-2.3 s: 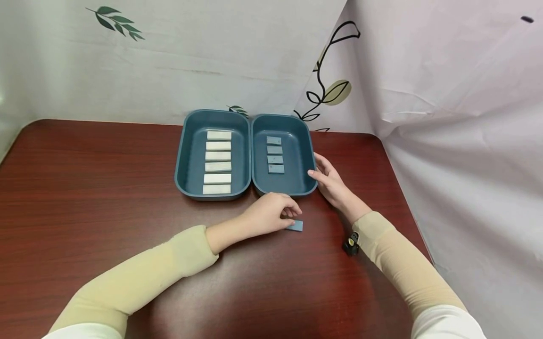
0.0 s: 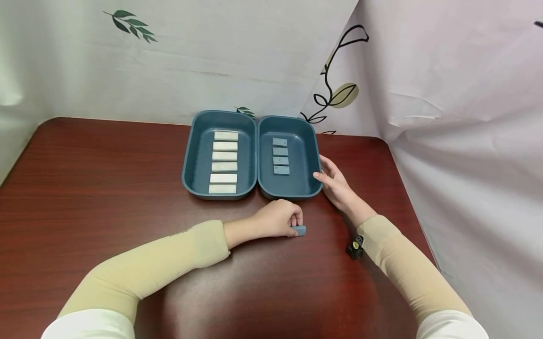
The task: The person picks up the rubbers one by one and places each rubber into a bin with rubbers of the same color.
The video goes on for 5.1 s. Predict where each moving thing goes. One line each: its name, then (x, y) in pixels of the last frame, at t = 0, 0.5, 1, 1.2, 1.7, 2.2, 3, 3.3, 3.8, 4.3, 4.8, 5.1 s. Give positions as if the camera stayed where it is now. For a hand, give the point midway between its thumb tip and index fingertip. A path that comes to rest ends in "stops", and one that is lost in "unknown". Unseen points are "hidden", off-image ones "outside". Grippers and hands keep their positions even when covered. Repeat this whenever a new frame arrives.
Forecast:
blue rectangular rubber: (298, 231) (295, 235) (297, 221) (298, 209) (295, 186) (288, 178) (284, 182) stops
left hand: (295, 234) (291, 238) (293, 223) (294, 210) (291, 186) (284, 179) (282, 180) (281, 180) (282, 178) (280, 177) stops

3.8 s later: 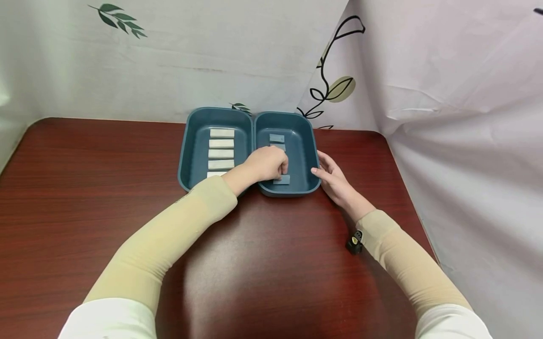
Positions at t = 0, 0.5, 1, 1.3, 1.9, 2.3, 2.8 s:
left hand: (279, 175) (277, 174) (277, 173) (277, 171) (278, 173) (279, 174) (262, 169)

